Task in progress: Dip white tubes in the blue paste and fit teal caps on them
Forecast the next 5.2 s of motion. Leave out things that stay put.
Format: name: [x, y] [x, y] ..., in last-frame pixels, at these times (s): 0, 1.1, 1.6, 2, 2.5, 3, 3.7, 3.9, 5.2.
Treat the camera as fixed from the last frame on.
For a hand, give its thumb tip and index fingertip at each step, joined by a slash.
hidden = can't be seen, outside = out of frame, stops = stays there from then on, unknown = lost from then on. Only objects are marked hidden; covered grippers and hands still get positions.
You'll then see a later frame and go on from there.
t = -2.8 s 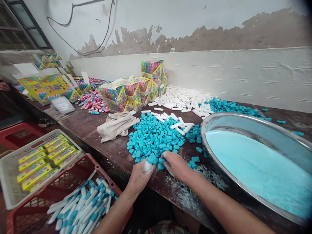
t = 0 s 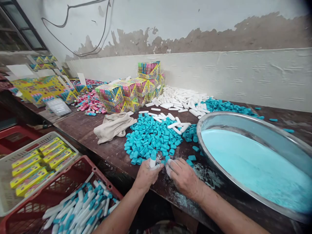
white tube with teal end: [153, 161] hidden hidden [152, 174] [152, 174] [157, 168] [169, 178] [171, 183] [155, 165]
teal cap: hidden hidden hidden hidden hidden [178, 159] [186, 172] [185, 178] [191, 184]
left hand: [164, 163]/[161, 164] [140, 176]/[140, 176] [120, 176]/[123, 175] [160, 173]/[158, 176] [160, 172]/[159, 173] [166, 170]/[165, 167] [173, 183]/[169, 185] [174, 188]/[170, 188] [160, 166]/[161, 166]

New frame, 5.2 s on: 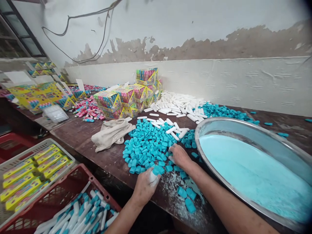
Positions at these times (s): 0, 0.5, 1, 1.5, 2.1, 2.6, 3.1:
white tube with teal end: [154, 174] [150, 173] [148, 173] [143, 180] [151, 168] [166, 194] [173, 205]
teal cap: hidden hidden hidden hidden [160, 165] [184, 194] [183, 205]
left hand: [159, 174]/[159, 174] [156, 173]/[156, 173] [154, 172]/[154, 172] [149, 174]/[149, 174] [158, 172]/[157, 170] [172, 201]/[167, 202] [168, 210]/[170, 209]
right hand: [170, 156]/[170, 153] [168, 145]/[165, 142] [164, 156]/[162, 155] [166, 151]/[163, 147] [164, 165]/[163, 165] [185, 194]/[187, 194] [182, 210]/[185, 211]

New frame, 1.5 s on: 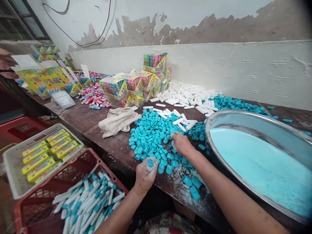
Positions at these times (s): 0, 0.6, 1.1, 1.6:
white tube with teal end: [150, 166] [158, 156] [172, 181] [178, 190]
teal cap: hidden [167, 154] [192, 182] [190, 192]
left hand: [155, 161]/[155, 161] [165, 160]/[164, 158] [178, 188]/[173, 188] [173, 194]/[175, 194]
right hand: [172, 141]/[169, 137] [171, 154]/[169, 153] [193, 182]/[194, 182] [190, 197]/[192, 197]

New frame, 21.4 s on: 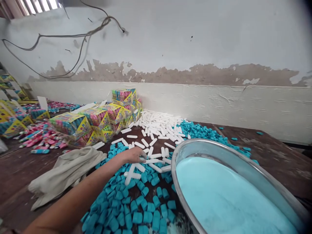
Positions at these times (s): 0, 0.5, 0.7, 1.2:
white tube: hidden [151, 161] [140, 158] outside
left hand: [146, 161]/[148, 160] [154, 165]/[154, 165] [145, 160]/[149, 156] outside

